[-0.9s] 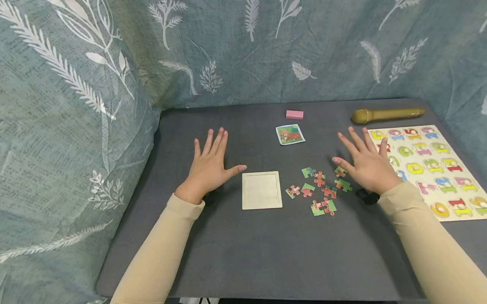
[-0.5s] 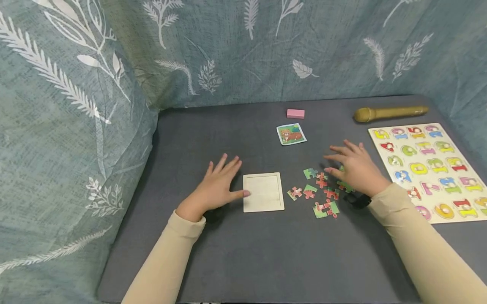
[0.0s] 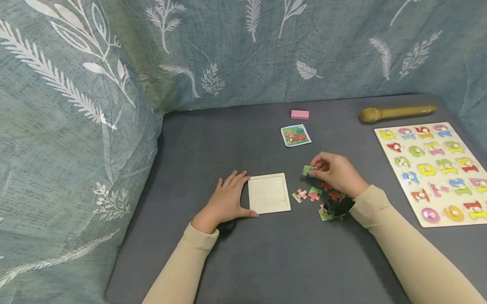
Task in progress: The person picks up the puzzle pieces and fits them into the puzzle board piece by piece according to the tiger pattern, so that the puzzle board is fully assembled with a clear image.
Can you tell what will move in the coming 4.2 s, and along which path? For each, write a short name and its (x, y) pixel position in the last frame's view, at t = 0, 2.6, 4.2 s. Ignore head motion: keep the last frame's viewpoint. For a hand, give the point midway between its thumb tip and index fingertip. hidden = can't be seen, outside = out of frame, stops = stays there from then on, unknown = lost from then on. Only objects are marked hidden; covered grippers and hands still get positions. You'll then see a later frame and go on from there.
green and blue corner puzzle piece: (309, 171) hidden (276, 182)
right hand: (298, 174) (258, 183) (314, 184)

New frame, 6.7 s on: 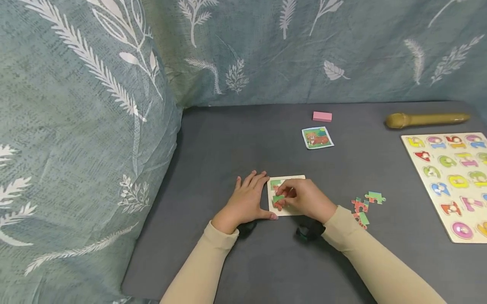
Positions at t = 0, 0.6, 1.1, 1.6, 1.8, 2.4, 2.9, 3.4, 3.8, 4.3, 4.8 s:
green and red corner puzzle piece: (279, 202) (278, 204) (298, 204) stops
tiger face edge puzzle piece: (323, 200) (323, 200) (323, 200) (323, 200) (323, 200) (323, 200) (303, 194) (278, 193) stops
right hand: (269, 199) (263, 205) (282, 210) (294, 214) (294, 216) (312, 199) (291, 194) (269, 195) (272, 199) stops

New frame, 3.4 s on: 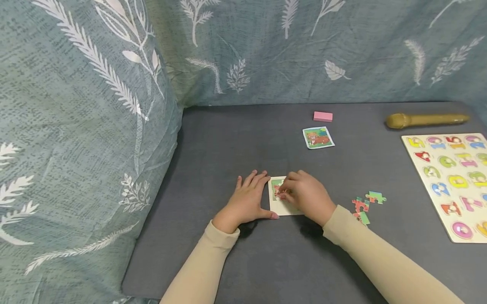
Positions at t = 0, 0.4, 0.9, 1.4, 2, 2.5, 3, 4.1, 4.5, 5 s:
green corner puzzle piece with paw: hidden hidden hidden hidden hidden hidden (350, 219) (286, 200) stops
right hand: (270, 195) (273, 199) (279, 196) (277, 198) (274, 199) (270, 198) (328, 204) (274, 199) (273, 210) (275, 208)

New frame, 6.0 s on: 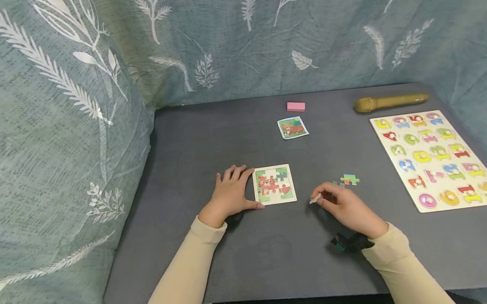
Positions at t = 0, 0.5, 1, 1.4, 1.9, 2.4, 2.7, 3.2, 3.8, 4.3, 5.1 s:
green and red edge puzzle piece: (315, 198) (280, 181) (273, 191) stops
red and teal edge puzzle piece: (338, 184) (338, 184) (338, 184) (338, 184) (338, 184) (338, 184) (338, 184) (338, 184) (338, 184) (338, 184) (331, 192)
right hand: (301, 199) (267, 186) (262, 195) (264, 196) (269, 202) (270, 203) (270, 202) (271, 202) (279, 200) (269, 200) (315, 192)

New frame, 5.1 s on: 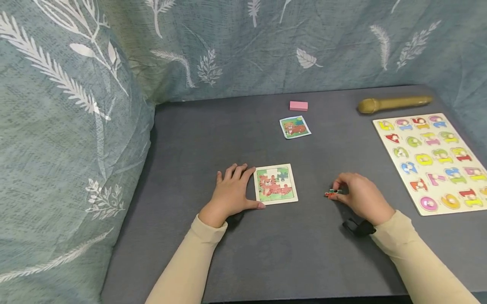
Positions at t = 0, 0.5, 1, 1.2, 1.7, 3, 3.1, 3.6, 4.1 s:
red and teal edge puzzle piece: (333, 193) (308, 187) (286, 182) stops
mostly green edge puzzle piece: (351, 181) (351, 181) (351, 181) (351, 181) (351, 181) (353, 182) (352, 186) (278, 170) (272, 172)
right hand: (317, 192) (277, 177) (273, 179) (271, 181) (273, 182) (334, 185) (334, 187) (270, 172) (259, 171)

